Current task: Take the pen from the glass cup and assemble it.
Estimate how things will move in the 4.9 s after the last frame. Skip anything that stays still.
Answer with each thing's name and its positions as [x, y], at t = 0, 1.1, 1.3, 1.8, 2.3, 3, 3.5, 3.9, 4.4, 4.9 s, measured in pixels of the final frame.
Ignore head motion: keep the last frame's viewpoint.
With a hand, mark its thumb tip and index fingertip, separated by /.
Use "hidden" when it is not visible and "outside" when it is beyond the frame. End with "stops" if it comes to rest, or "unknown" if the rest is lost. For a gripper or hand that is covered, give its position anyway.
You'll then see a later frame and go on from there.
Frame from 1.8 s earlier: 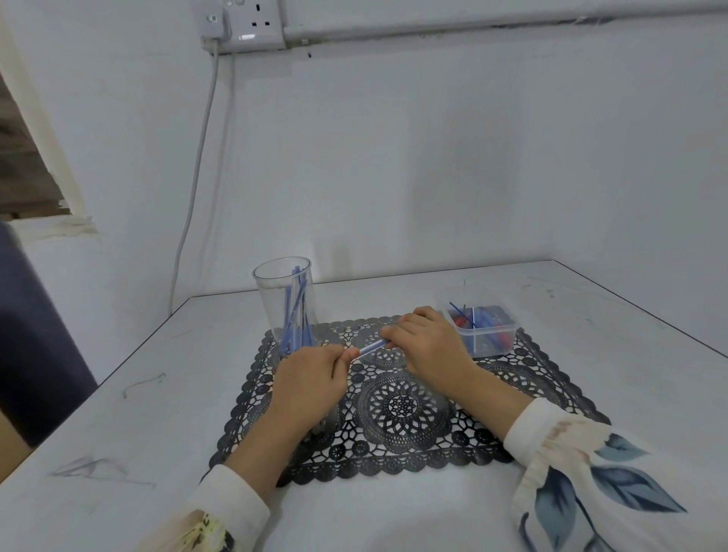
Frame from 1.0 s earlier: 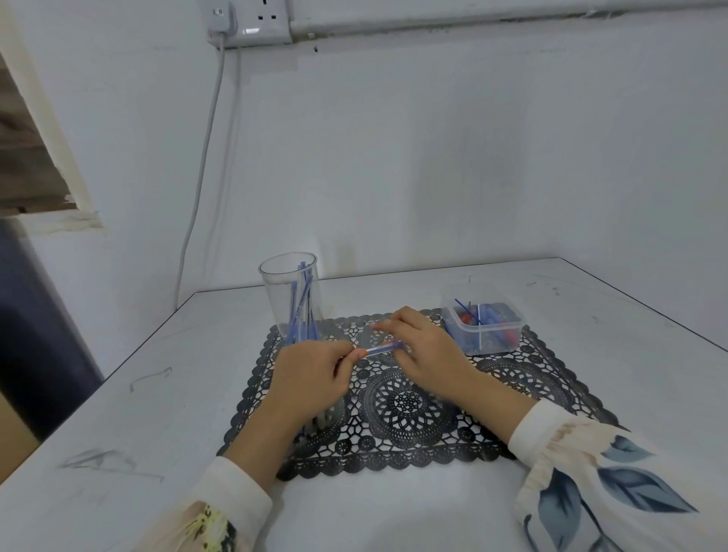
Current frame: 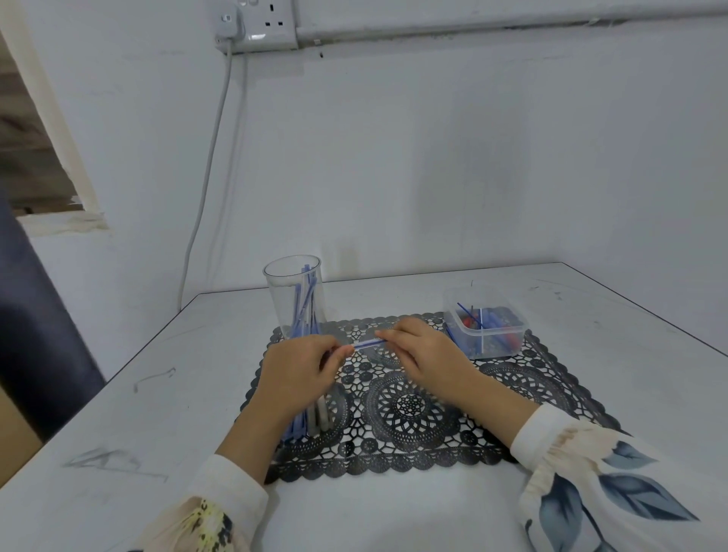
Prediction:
clear pen with blue grip: [349, 347] [339, 337] [338, 336] [338, 335] [338, 336] [338, 343] stops
blue ink refill: [367, 343] [371, 332] [368, 329] [367, 326] [367, 327] [358, 339] [374, 337] [427, 322] [454, 367] [455, 368]
left hand: [352, 342]/[341, 355] [332, 342]/[338, 337] [329, 341]/[335, 336] [331, 337]/[336, 335] [332, 340]/[337, 338] [338, 349]/[340, 342] stops
right hand: [390, 341]/[377, 331] [418, 311]/[401, 286] [421, 307]/[412, 289] [389, 356]/[394, 352] [388, 368]/[386, 367] [399, 360]/[372, 328] [421, 354]/[394, 338] [460, 336]/[443, 330] [438, 353]/[433, 358] [435, 355]/[428, 359]

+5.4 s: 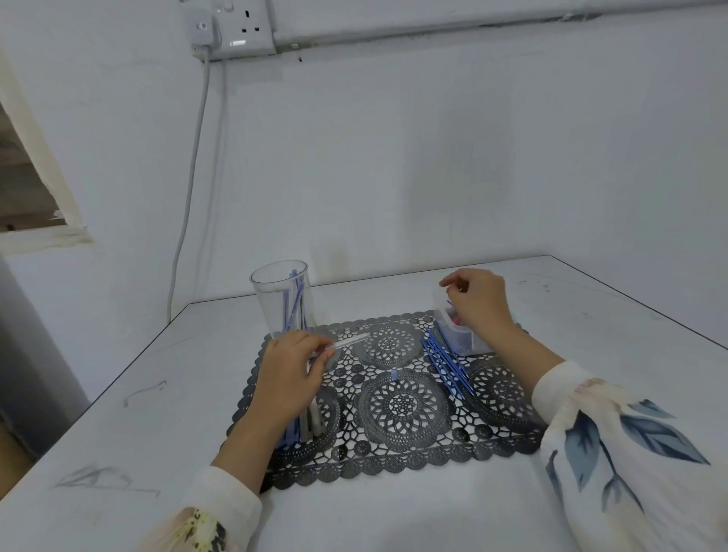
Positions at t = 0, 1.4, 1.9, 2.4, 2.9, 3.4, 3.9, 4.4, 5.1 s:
clear pen with blue grip: [332, 346] [330, 339] [327, 340] [334, 341] [339, 347] [348, 350] [349, 350] [339, 345] [343, 347]
blue ink refill: hidden [394, 291] [405, 317] [416, 310] [415, 312] [384, 330] [374, 339] [376, 327] [362, 338]
left hand: [334, 347]/[333, 346] [329, 343]/[329, 341] [328, 342]/[329, 340] [335, 344]/[336, 340] [341, 348]/[341, 343] [350, 350]/[350, 347] [351, 351]/[352, 347] [343, 347]/[345, 341] [346, 349]/[346, 343]
right hand: [458, 286]/[441, 286] [398, 298]/[385, 287] [420, 303]/[394, 309] [429, 293]/[410, 302] [427, 302]/[403, 306] [407, 322]/[388, 320] [396, 334]/[366, 318] [438, 312]/[419, 301] [409, 340]/[385, 324]

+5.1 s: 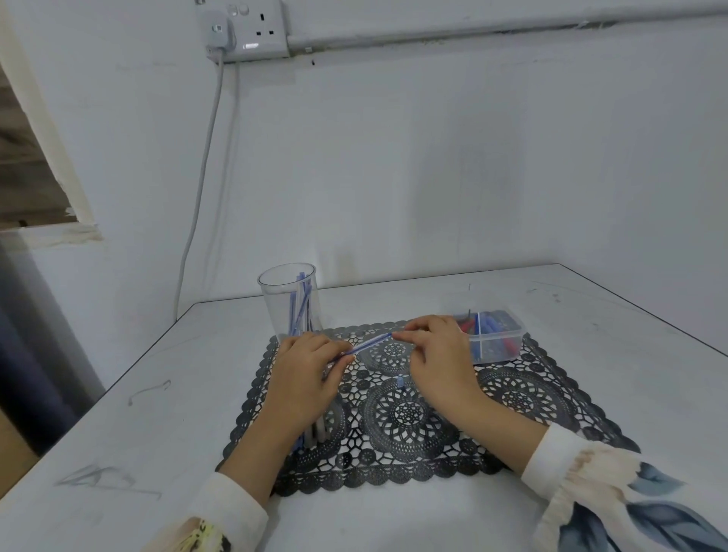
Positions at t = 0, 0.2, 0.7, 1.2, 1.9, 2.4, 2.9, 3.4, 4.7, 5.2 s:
clear pen with blue grip: [349, 352] [349, 352] [346, 351] [345, 352] [355, 356] [361, 357] [358, 353] [368, 362] [253, 398] [268, 415]
small translucent blue pen tip: [400, 381] [400, 381] [398, 358] [395, 336] [397, 340] [402, 342] [400, 336] [406, 348] [268, 354] [282, 374]
blue ink refill: [369, 344] [367, 346] [360, 346] [362, 346] [371, 350] [375, 351] [373, 347] [381, 357] hidden hidden
left hand: [352, 354]/[352, 348] [352, 354]/[352, 349] [348, 354]/[347, 350] [346, 360]/[346, 348] [357, 358]/[359, 354] [360, 359]/[362, 355] [359, 355]/[360, 348] [366, 361]/[368, 358] [272, 392]/[255, 398] [278, 400]/[270, 401]
right hand: [416, 347]/[392, 330] [421, 345]/[393, 330] [387, 373]/[386, 356] [400, 338]/[393, 334] [398, 340]/[391, 328] [399, 327]/[390, 328] [400, 329]/[398, 349] [402, 330]/[408, 348] [358, 402]/[362, 362] [358, 402]/[359, 364]

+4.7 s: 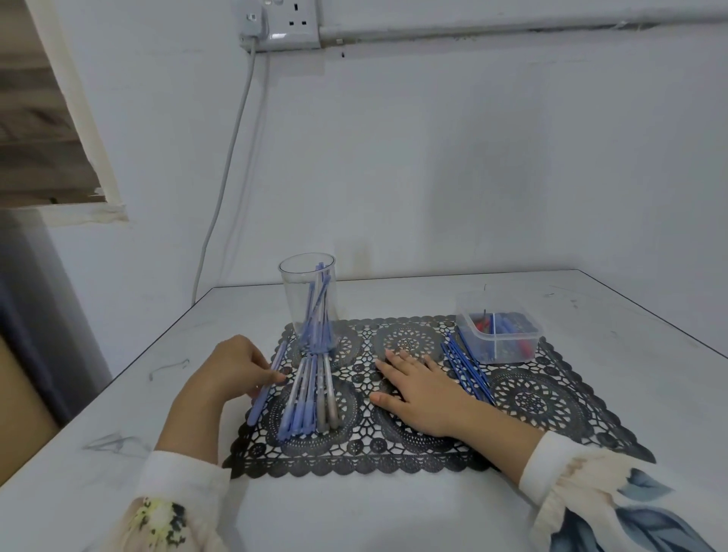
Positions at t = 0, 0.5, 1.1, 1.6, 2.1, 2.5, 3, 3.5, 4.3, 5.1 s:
clear pen with blue grip: [268, 381] [282, 400] stops
small translucent blue pen tip: [286, 340] [298, 361] [298, 359] [298, 359] [298, 359] [298, 359] [298, 359] [298, 359] hidden hidden
clear pen with blue grip: hidden hidden hidden hidden hidden hidden [315, 314] [307, 238] [389, 357] [380, 337]
small translucent blue pen tip: hidden hidden hidden hidden hidden hidden hidden [322, 201] [421, 334] [417, 329]
blue ink refill: hidden hidden hidden hidden hidden hidden hidden [310, 230] [396, 352] [394, 333]
left hand: [288, 377]/[272, 381] [292, 386]/[285, 386] [279, 350]/[273, 333] [275, 351]/[271, 335] [273, 351]/[271, 334] [274, 350]/[271, 335] [274, 350]/[271, 335] [272, 333]/[266, 321] [404, 363]/[397, 349] [376, 341]/[377, 332]
right hand: [371, 392]/[376, 354] [371, 393]/[373, 356] [368, 327]/[365, 320] [310, 258]/[303, 260] [299, 292]/[303, 287] [304, 297]/[306, 288] [310, 298]/[307, 296] [309, 193]/[314, 190] [418, 321]/[414, 316] [415, 325]/[419, 348]

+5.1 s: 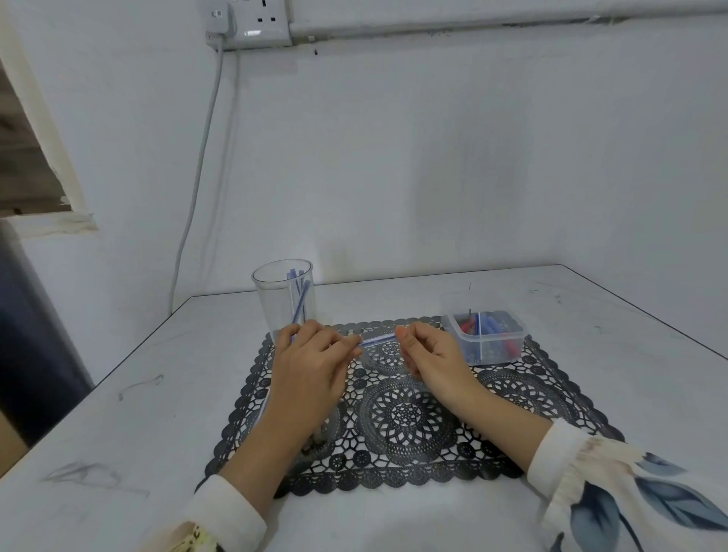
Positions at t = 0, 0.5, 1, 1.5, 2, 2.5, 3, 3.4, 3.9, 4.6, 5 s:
clear pen with blue grip: [361, 344] [363, 353] [356, 364] [355, 359] [357, 360] [354, 358] [354, 356] [348, 349] [347, 349] [338, 340] [340, 341]
small translucent blue pen tip: [399, 333] [401, 342] [391, 351] [390, 348] [397, 345] [388, 348] [391, 348] [391, 343] [393, 344] [399, 364] [403, 375]
blue ink refill: [375, 339] [378, 348] [370, 359] [370, 354] [373, 354] [368, 354] [369, 353] [366, 347] [366, 346] [367, 333] [369, 335]
left hand: [357, 348]/[358, 338] [359, 350]/[363, 356] [349, 352]/[352, 381] [350, 352]/[352, 368] [352, 355]/[348, 374] [348, 353]/[348, 370] [351, 355]/[352, 364] [347, 347]/[346, 349] [347, 347]/[347, 346] [334, 338]/[337, 338] [336, 340]/[338, 340]
right hand: [396, 330]/[401, 354] [396, 330]/[404, 355] [387, 350]/[386, 357] [386, 356]/[384, 347] [390, 354]/[387, 326] [387, 346]/[380, 339] [387, 349]/[380, 334] [395, 342]/[385, 336] [400, 345]/[383, 333] [400, 346]/[401, 344] [395, 384]/[397, 382]

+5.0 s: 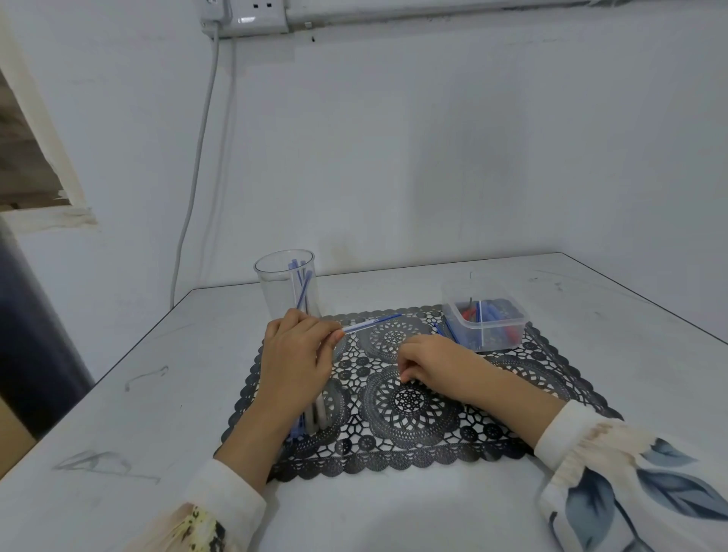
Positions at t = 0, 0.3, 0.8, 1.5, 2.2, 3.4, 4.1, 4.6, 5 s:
blue ink refill: [372, 323] [372, 324] [366, 335] [397, 323] [446, 362] hidden hidden hidden hidden
blue ink refill: hidden hidden hidden hidden hidden hidden hidden [422, 262] [408, 300]
right hand: [398, 371]/[400, 370] [398, 349]/[392, 347] [401, 348]/[372, 316] [443, 325]/[415, 317] [429, 348]/[418, 350] [465, 313]/[482, 303] [473, 305]/[480, 300] [416, 272]/[405, 262] [420, 307]/[382, 297]

